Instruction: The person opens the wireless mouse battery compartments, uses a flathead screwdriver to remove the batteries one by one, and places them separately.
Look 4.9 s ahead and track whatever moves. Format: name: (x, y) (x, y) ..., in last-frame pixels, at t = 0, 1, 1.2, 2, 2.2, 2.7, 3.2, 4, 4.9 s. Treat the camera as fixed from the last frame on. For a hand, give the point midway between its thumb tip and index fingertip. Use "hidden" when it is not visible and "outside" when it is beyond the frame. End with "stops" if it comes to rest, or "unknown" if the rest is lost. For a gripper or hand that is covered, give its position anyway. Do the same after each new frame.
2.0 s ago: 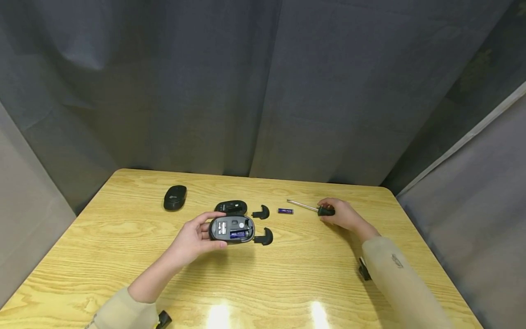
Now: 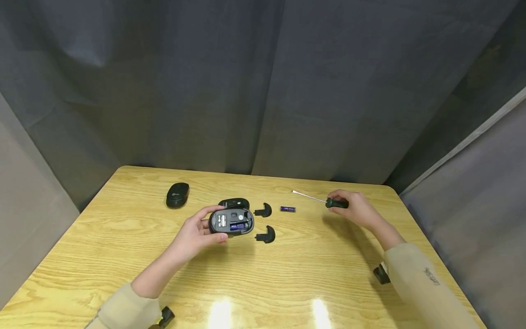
screwdriver with dark green handle: (329, 203) (323, 200) (322, 203) (317, 211) (316, 214) (309, 221) (306, 220) (302, 221) (306, 221)
blue battery: (238, 226) (241, 221) (241, 221) (244, 220) (245, 220) stops
left hand: (235, 220) (238, 214) (238, 214) (240, 214) stops
right hand: (334, 203) (330, 202) (328, 204) (326, 213) (325, 217) (318, 222) (315, 222) stops

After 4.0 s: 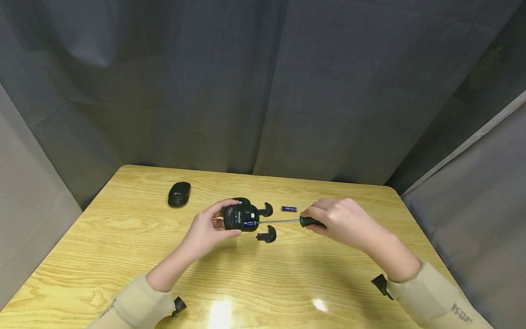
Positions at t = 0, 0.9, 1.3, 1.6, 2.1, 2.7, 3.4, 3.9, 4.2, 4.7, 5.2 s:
screwdriver with dark green handle: (303, 220) (307, 221) (307, 220) (304, 221) (299, 224) (298, 225) (311, 219) (319, 216) (322, 213) (323, 208) (324, 207)
right hand: (312, 222) (315, 221) (316, 222) (314, 223) (309, 226) (307, 225) (320, 221) (326, 217) (329, 215) (330, 210) (330, 207)

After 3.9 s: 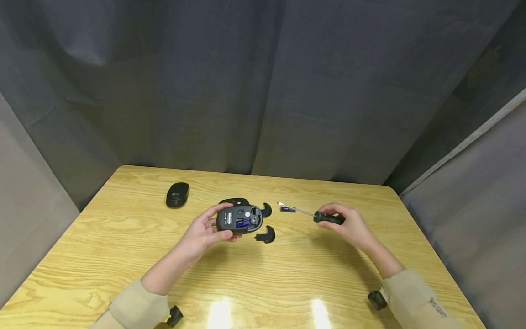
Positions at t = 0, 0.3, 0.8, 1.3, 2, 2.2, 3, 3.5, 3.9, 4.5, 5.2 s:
screwdriver with dark green handle: (317, 217) (321, 214) (322, 208) stops
black wireless mouse: (239, 219) (239, 220) (239, 221) (239, 222) (241, 222) (240, 222) (241, 221) (242, 221) (243, 220) (246, 222) (252, 225)
blue battery: (243, 223) (243, 224) (243, 225) (244, 225) (244, 227) (244, 226) (245, 225) (246, 224) (247, 223) (251, 226) (258, 230)
left hand: (242, 217) (241, 217) (242, 218) (241, 218) (243, 220) (243, 219) (243, 218) (244, 218) (244, 218) (248, 219) (255, 221)
right hand: (325, 217) (328, 215) (329, 210) (329, 207) (331, 207) (331, 207) (331, 200) (328, 195) (320, 195) (300, 206) (277, 226)

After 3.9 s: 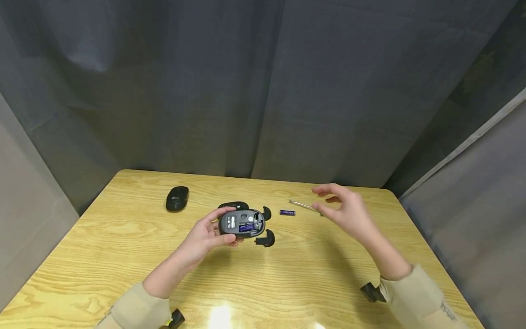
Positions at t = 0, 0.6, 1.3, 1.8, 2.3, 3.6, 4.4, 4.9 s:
black wireless mouse: (242, 223) (245, 226) (252, 228) (253, 229) (252, 229) (237, 221) (234, 232) (235, 234)
blue battery: (247, 227) (250, 229) (257, 233) (260, 234) (259, 233) (288, 222) (291, 234) (291, 238)
left hand: (244, 221) (248, 222) (254, 224) (257, 225) (256, 224) (240, 219) (239, 228) (239, 231)
right hand: (319, 198) (299, 209) (276, 229) (274, 232) (275, 232) (304, 221) (305, 230) (305, 237)

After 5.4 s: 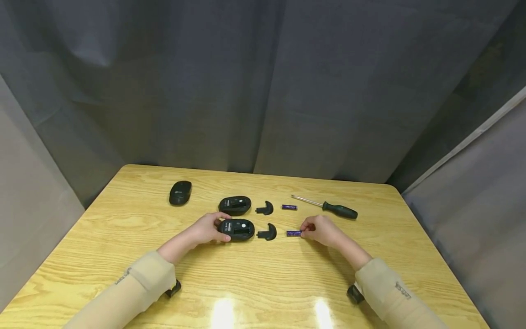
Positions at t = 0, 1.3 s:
left hand: (239, 226) (228, 211)
right hand: (308, 231) (301, 216)

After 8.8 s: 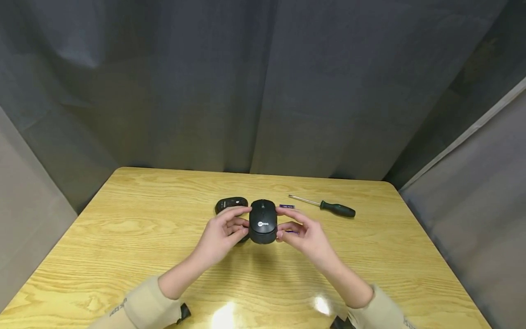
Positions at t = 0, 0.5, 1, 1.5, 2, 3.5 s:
black wireless mouse: (263, 222) (263, 225) (263, 222) (264, 226) (263, 230) (260, 240)
left hand: (258, 219) (259, 221) (260, 224) (262, 225) (260, 222) (263, 228)

